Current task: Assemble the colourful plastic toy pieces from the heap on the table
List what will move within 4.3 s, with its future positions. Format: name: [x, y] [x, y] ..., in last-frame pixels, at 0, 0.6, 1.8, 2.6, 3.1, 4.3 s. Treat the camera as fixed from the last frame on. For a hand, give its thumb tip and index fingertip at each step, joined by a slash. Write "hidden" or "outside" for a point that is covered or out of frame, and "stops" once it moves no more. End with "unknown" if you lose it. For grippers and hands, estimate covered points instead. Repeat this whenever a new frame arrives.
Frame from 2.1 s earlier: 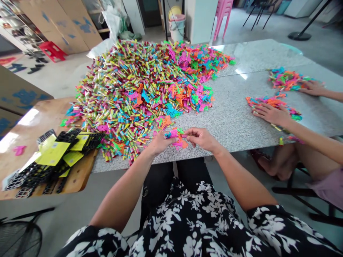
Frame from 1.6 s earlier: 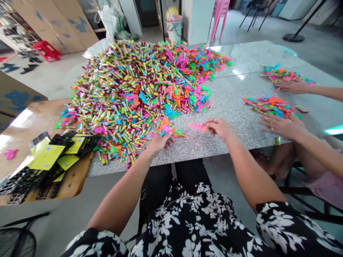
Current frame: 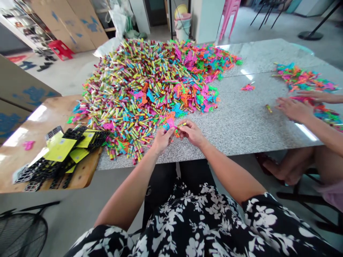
pink and blue toy gun: [170, 125] [180, 129] [271, 88] stops
orange toy gun: [170, 116] [170, 116] [162, 122] [173, 122] [198, 109] [260, 90]
left hand: [177, 127]/[171, 135] [188, 136]/[183, 141] [170, 126]/[167, 126] [179, 126]/[177, 129] [172, 125]/[171, 123] [171, 132]/[169, 129]
right hand: [179, 127]/[179, 126] [186, 130]/[186, 128] unknown

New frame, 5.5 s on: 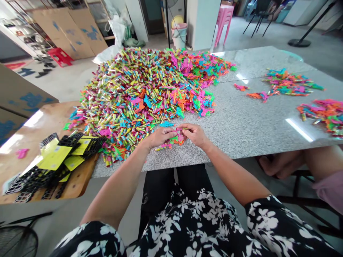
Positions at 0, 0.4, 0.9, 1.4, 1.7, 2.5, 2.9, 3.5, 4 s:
pink and green toy gun: [180, 133] [179, 140] [216, 101] [228, 93] stops
orange and green toy gun: [178, 141] [178, 141] [178, 141] [177, 141] [171, 142] [165, 130] [165, 130] [205, 117] [231, 104]
left hand: [179, 134]/[178, 139] [180, 138]/[179, 142] [170, 140]/[168, 133] [181, 146]/[176, 135] [174, 146]/[173, 142] [170, 129]/[166, 129] [171, 128]/[166, 130] [171, 136]/[168, 137] [164, 143]/[161, 139]
right hand: [183, 132]/[177, 129] [184, 139]/[178, 135] [208, 117]/[207, 112] [166, 131]/[165, 132] [161, 136]/[162, 136] [177, 134]/[177, 133] [175, 134]/[177, 134] [209, 121]/[208, 123] [169, 130]/[166, 130]

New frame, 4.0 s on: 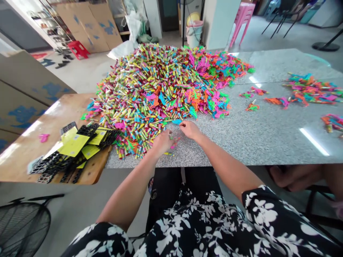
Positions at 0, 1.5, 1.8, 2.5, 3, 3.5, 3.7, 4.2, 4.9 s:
magenta toy gun: [173, 145] [166, 139] [171, 136] [283, 102] [283, 102] [283, 102] [283, 102] [283, 102] hidden
blue toy gun: [177, 122] [177, 122] [177, 122] [181, 121] [179, 128] [180, 128] [180, 127] [184, 128] [277, 108]
yellow foil-wrapped tube: hidden [167, 155] [168, 152] [169, 148] [185, 132] [187, 132] [188, 130] [191, 132] hidden
left hand: [175, 141]/[172, 136] [168, 132]/[166, 130] [173, 131]/[170, 131] [179, 126]/[181, 121] [178, 126]/[178, 130] [183, 126]/[181, 129] [184, 126]/[181, 130] [188, 126]/[185, 132] [197, 117]/[194, 109]
right hand: [181, 128]/[178, 128] [174, 135]/[174, 141] [173, 137]/[174, 142] [169, 151]/[170, 148] [184, 131]/[184, 132] [189, 131]/[187, 133] [189, 130]/[188, 132] [190, 133]/[191, 135] [227, 110]/[226, 111]

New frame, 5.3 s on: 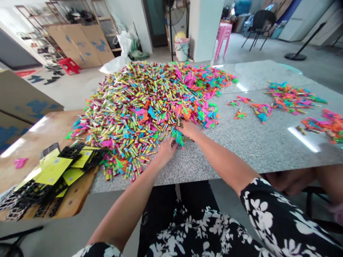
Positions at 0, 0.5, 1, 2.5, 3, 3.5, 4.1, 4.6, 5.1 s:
green and blue toy gun: [178, 139] [177, 142] [166, 144] [179, 164] [185, 163] [197, 156] [248, 105] stops
green and blue toy gun: hidden hidden [178, 137] [178, 137] [178, 137] [178, 137] [177, 132] [182, 141] [183, 142]
yellow foil-wrapped tube: hidden hidden hidden [186, 141] [186, 141] [186, 141] [187, 141] [196, 138] [192, 141]
left hand: [177, 145]/[178, 140] [181, 145]/[177, 140] [169, 144]/[166, 142] [182, 160]/[179, 163] [187, 159]/[191, 155] [191, 150]/[189, 150] [180, 135]/[174, 127] [186, 140]/[183, 140] [187, 139]/[183, 142]
right hand: [177, 127]/[181, 123] [186, 141]/[183, 138] [183, 142]/[182, 143] [191, 157]/[185, 152] [196, 159]/[189, 153] [209, 151]/[205, 148] [190, 147]/[190, 146] [195, 135]/[196, 138] [192, 143]/[190, 139]

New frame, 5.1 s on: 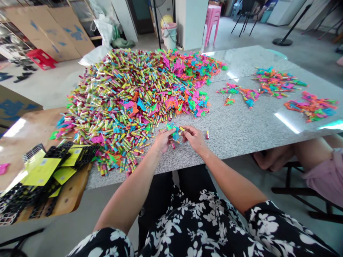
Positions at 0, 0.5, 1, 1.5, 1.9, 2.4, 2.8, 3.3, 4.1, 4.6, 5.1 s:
green and blue toy gun: [174, 132] [175, 130] [179, 129] [186, 131] [246, 107] stops
pink and orange toy gun: hidden hidden hidden hidden hidden [174, 124] [165, 126] [157, 132] [168, 132] [171, 132] [177, 133]
yellow foil-wrapped tube: [182, 129] [180, 136] [188, 127] [194, 130] hidden hidden hidden hidden hidden hidden hidden
left hand: [177, 129]/[174, 132] [181, 127]/[177, 131] [183, 126]/[180, 129] [182, 125]/[180, 127] [181, 111]/[174, 97] [171, 126]/[173, 119] [161, 120]/[161, 119] [156, 130]/[151, 121] [170, 132]/[168, 131] [173, 131]/[170, 131] [179, 130]/[176, 131]
right hand: [183, 132]/[181, 129] [180, 139]/[176, 136] [189, 130]/[186, 126] [198, 129]/[196, 128] [201, 132]/[203, 127] [181, 141]/[180, 137] [178, 147]/[179, 147] [178, 138]/[179, 137] [180, 134]/[181, 134] [181, 134]/[180, 135] [185, 137]/[186, 139]

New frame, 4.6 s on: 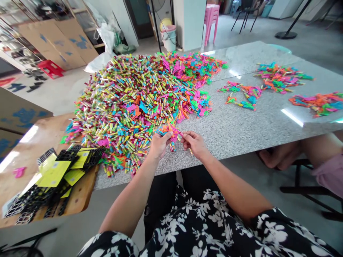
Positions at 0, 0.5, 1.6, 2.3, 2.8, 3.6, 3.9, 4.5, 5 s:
pink and orange toy gun: [173, 132] [178, 133] [233, 107] [233, 107] hidden hidden hidden hidden hidden
blue and orange toy gun: hidden hidden [173, 133] [176, 132] [237, 110] hidden hidden hidden hidden
orange toy gun: hidden hidden hidden hidden [168, 126] [173, 130] [176, 131] [178, 129] [179, 129]
left hand: [174, 131]/[171, 131] [180, 131]/[177, 131] [171, 126]/[171, 130] [174, 126]/[176, 130] [168, 126]/[168, 124] [174, 124]/[171, 125] [178, 125]/[173, 125] [179, 124]/[176, 124] [180, 125]/[178, 125]
right hand: [182, 134]/[182, 135] [187, 137]/[188, 139] [175, 142]/[176, 143] [181, 137]/[180, 138] [201, 122]/[198, 122] [181, 131]/[180, 129] [185, 126]/[185, 126] [187, 125]/[188, 128] [186, 130]/[187, 133]

